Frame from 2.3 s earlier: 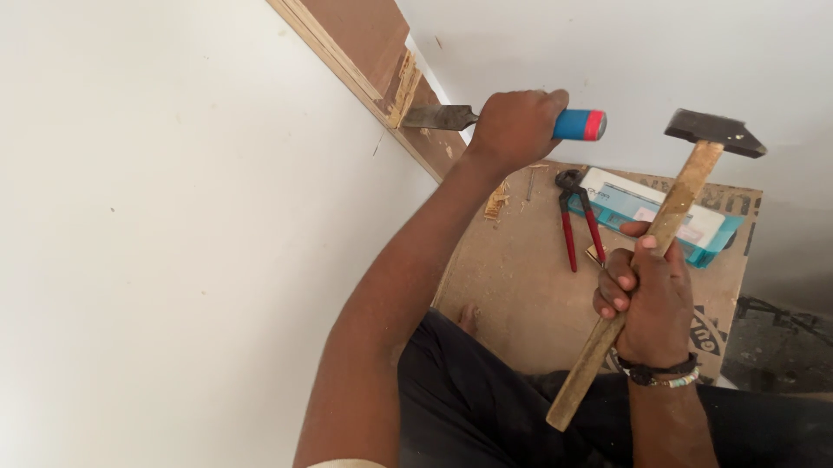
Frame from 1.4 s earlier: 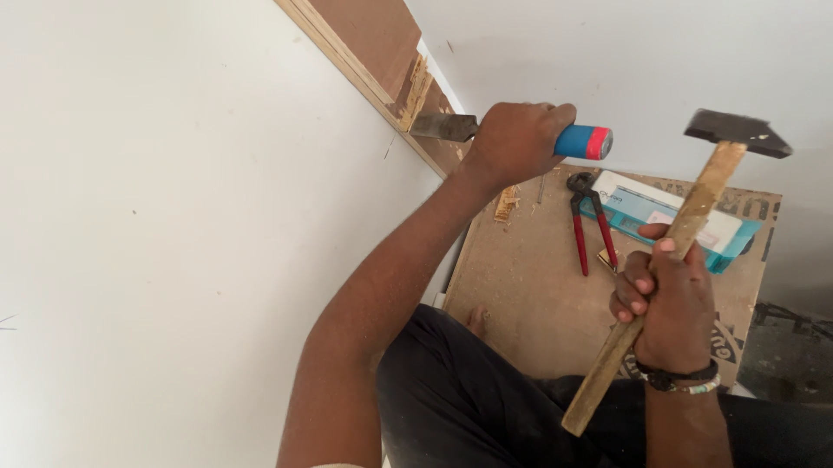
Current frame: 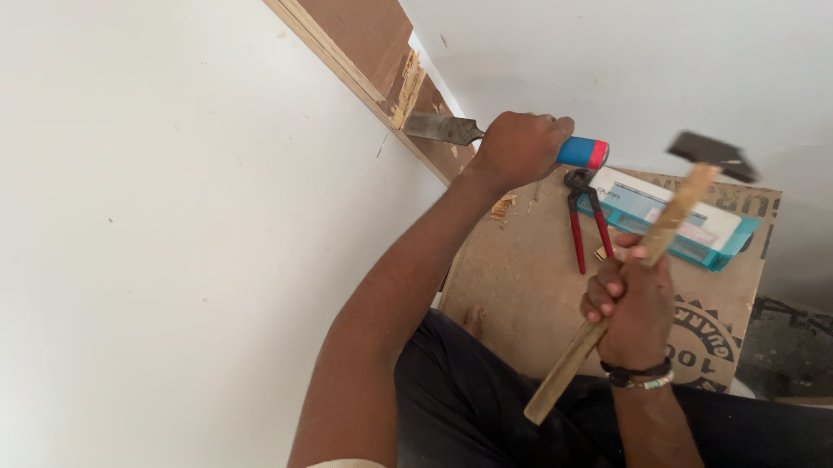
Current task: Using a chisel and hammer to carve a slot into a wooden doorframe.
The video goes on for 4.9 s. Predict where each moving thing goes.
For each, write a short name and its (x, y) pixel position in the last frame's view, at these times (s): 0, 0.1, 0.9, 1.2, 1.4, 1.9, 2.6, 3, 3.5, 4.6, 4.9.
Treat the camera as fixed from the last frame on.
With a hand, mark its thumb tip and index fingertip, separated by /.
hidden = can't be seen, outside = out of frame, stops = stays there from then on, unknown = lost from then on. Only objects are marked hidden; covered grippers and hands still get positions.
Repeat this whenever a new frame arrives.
chisel with blue and red handle: (506, 140) (506, 141) (507, 143) (512, 141) (511, 147) (519, 121) (525, 93) (521, 87) (526, 84) (509, 81) (505, 76)
hammer with wooden handle: (630, 274) (615, 275) (684, 275) (662, 280) (671, 277) (656, 280) (649, 281) (647, 279) (660, 246) (642, 247) (642, 247)
left hand: (560, 151)/(552, 138) (560, 152)/(553, 137) (555, 151)/(552, 145) (561, 150)/(558, 146) (561, 155)/(558, 150) (570, 132)/(570, 124) (575, 107)/(579, 88) (571, 100)/(570, 83) (579, 97)/(574, 81) (556, 95)/(562, 69) (549, 86)/(554, 62)
right hand: (638, 249)/(619, 245) (623, 252)/(604, 246) (704, 243)/(685, 241) (676, 243)/(657, 239) (687, 240)/(664, 236) (670, 242)/(648, 237) (656, 251)/(639, 235) (646, 259)/(634, 234) (681, 219)/(657, 203) (653, 221)/(627, 210) (653, 220)/(627, 210)

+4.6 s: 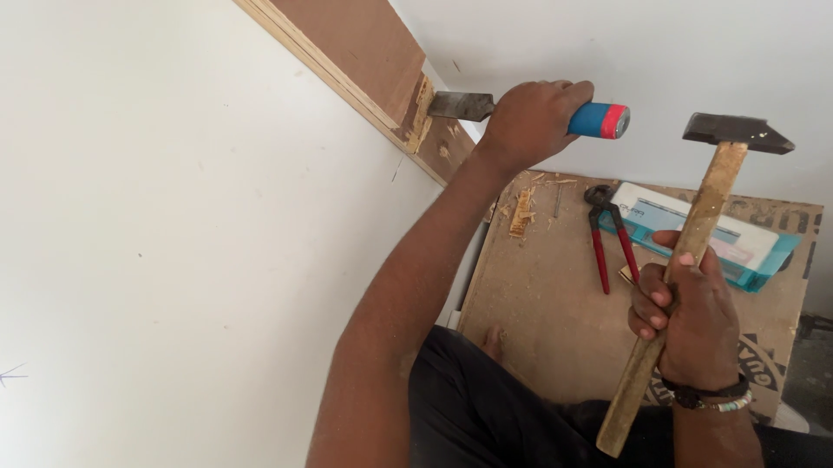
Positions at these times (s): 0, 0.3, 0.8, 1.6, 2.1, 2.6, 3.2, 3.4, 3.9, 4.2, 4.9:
chisel with blue and red handle: (528, 113) (524, 108) (527, 78) (526, 79) (525, 87) (528, 101) (525, 112) (526, 101) (524, 94) (521, 88) (530, 113)
hammer with wooden handle: (677, 279) (677, 279) (685, 278) (690, 279) (691, 278) (689, 280) (682, 283) (750, 275) (676, 244) (718, 283) (745, 251)
left hand: (577, 125)/(582, 100) (569, 116)/(573, 94) (590, 71)/(577, 48) (589, 73)/(573, 52) (590, 63)/(571, 66) (585, 101)/(578, 88) (578, 108)/(578, 102) (584, 87)/(573, 84) (579, 80)/(570, 75) (579, 74)/(566, 67) (576, 135)/(577, 117)
right hand: (687, 252)/(658, 240) (688, 251)/(658, 240) (688, 253)/(660, 241) (694, 253)/(665, 241) (695, 252)/(666, 241) (692, 258)/(664, 244) (686, 259)/(656, 246) (738, 255)/(712, 236) (655, 253)/(666, 219) (762, 266)/(737, 271) (741, 231)/(727, 222)

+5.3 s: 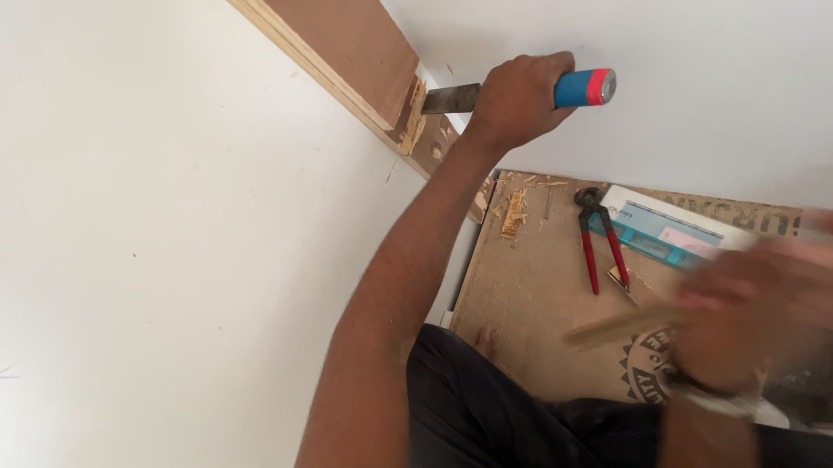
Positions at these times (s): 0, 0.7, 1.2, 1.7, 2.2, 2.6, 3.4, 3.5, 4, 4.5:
chisel with blue and red handle: (518, 94) (513, 100) (524, 267) (529, 255) (525, 248) (500, 231) (452, 237) (450, 238) (458, 230) (457, 229)
hammer with wooden handle: (735, 294) (779, 288) (621, 285) (616, 310) (612, 311) (611, 318) stops
left hand: (574, 95)/(565, 76) (565, 108)/(558, 90) (555, 287)/(563, 283) (561, 266)/(564, 264) (558, 264)/(570, 259) (523, 243)/(531, 221) (422, 201)/(456, 211) (424, 201)/(454, 213) (430, 195)/(482, 190) (432, 191)/(478, 192)
right hand: (697, 250)/(682, 256) (813, 259)/(787, 262) (603, 270)/(602, 260) (576, 301)/(592, 288) (601, 256)/(592, 279) (550, 258)/(526, 288) (467, 291)/(474, 263) (466, 291)/(472, 264) (469, 282)/(482, 246) (464, 280)/(478, 246)

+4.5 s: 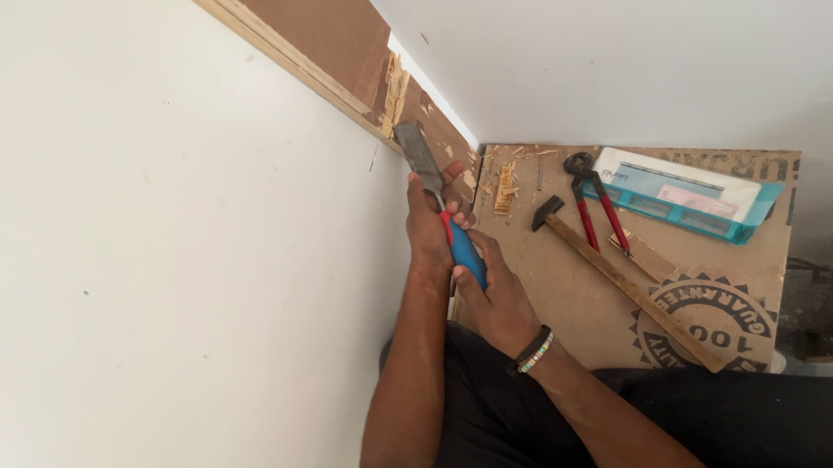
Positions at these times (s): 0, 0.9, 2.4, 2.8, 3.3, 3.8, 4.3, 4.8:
chisel with blue and red handle: (444, 213) (435, 213) (462, 174) (442, 200) (444, 205) (442, 202) stops
left hand: (411, 175)/(462, 169) (402, 171)/(446, 174) (459, 176)/(486, 179) (427, 196)/(459, 200) (446, 191)/(462, 197) (428, 198)/(455, 196) (439, 191)/(460, 194) (454, 181)/(460, 200)
right hand: (459, 269)/(469, 230) (446, 268)/(455, 220) (486, 227)/(477, 181) (446, 266)/(449, 219) (457, 262)/(456, 223) (446, 264)/(445, 219) (456, 253)/(458, 209) (470, 245)/(460, 212)

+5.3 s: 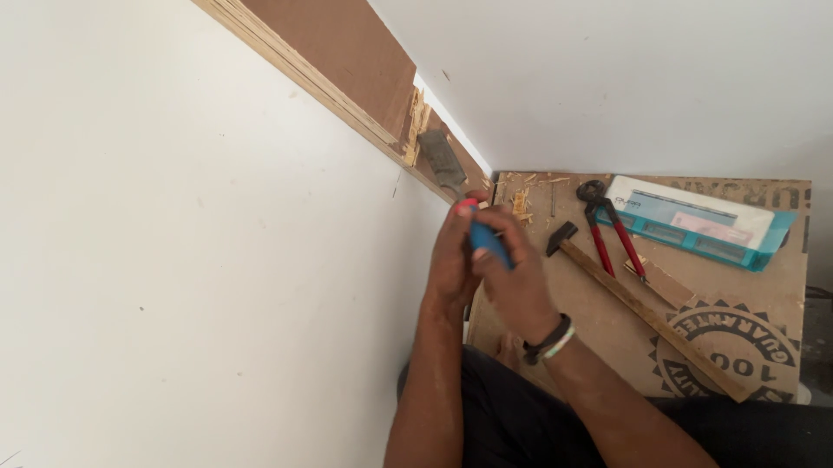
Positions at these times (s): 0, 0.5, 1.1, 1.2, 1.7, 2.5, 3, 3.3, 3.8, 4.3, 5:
chisel with blue and red handle: (467, 204) (478, 210) (477, 202) (474, 211) (496, 220) (501, 228) (488, 241) (490, 240) (487, 241) (481, 238) (480, 227)
left hand: (461, 206)/(483, 197) (474, 209)/(489, 201) (466, 199)/(488, 196) (482, 192)/(495, 199) (507, 215)/(513, 210) (492, 208)/(511, 221) (463, 212)/(490, 230) (463, 210)/(490, 229) (460, 210)/(486, 230) (452, 209)/(479, 224) (454, 195)/(478, 210)
right hand: (480, 250)/(480, 208) (485, 255)/(484, 217) (490, 249)/(486, 215) (511, 241)/(494, 218) (523, 274)/(523, 244) (533, 284)/(531, 255) (516, 298)/(515, 270) (516, 300)/(518, 269) (514, 302)/(518, 269) (513, 301)/(516, 264) (514, 283)/(513, 253)

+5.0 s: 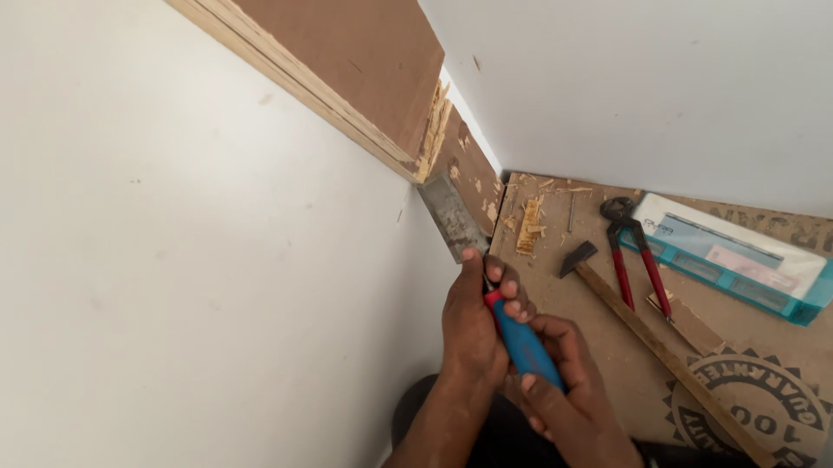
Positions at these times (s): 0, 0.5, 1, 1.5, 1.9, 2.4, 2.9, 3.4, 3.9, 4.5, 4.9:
chisel with blue and red handle: (492, 294) (512, 346) (568, 344) (573, 340) (562, 320) (566, 323) (541, 237) (532, 247) (527, 237) (538, 226) (535, 222)
hammer with wooden handle: (668, 360) (668, 360) (668, 360) (668, 360) (668, 360) (668, 360) (668, 360) (639, 378) (662, 392) (652, 398) (681, 401)
left hand: (463, 251)/(492, 276) (481, 297)/(519, 312) (595, 338)/(600, 328) (584, 356)/(584, 307) (583, 339)/(572, 302) (591, 342)/(589, 297) (561, 221)/(559, 213) (542, 223)/(546, 216) (512, 227)/(523, 200) (541, 229)/(533, 187) (534, 224)/(534, 185)
right hand: (528, 374)/(527, 325) outside/(557, 379) (577, 451)/(590, 380) (617, 418)/(641, 374) (638, 399)/(634, 364) (651, 407)/(611, 392) (616, 389)/(638, 364) (626, 379)/(635, 351) (638, 378)/(647, 354) (626, 383)/(629, 359) (658, 386)/(655, 364)

